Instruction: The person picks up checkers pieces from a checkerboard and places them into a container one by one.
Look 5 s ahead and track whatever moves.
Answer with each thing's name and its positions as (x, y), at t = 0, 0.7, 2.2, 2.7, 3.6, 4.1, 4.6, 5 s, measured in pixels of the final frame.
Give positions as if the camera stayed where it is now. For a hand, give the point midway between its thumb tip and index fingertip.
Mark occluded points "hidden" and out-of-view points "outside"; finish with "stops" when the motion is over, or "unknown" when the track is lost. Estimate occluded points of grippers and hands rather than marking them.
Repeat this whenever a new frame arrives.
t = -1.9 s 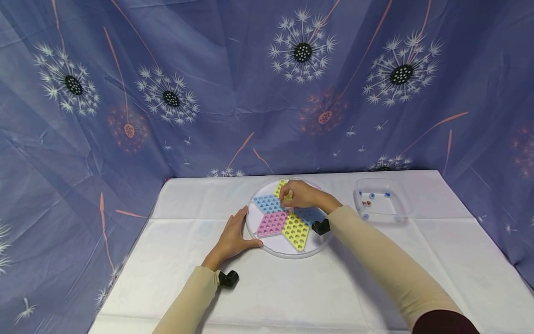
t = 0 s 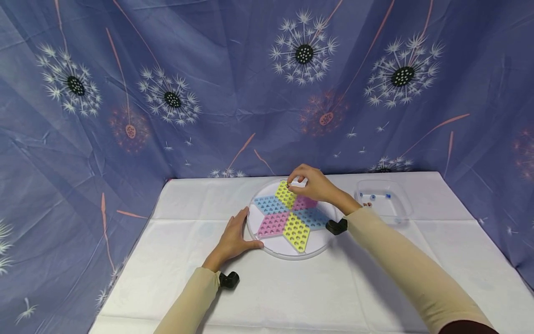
small glass checkers marble: (289, 186) (322, 184) (362, 184) (364, 191) (363, 194) (364, 194) hidden hidden
right hand: (293, 188) (328, 186) (368, 185) (369, 191) stops

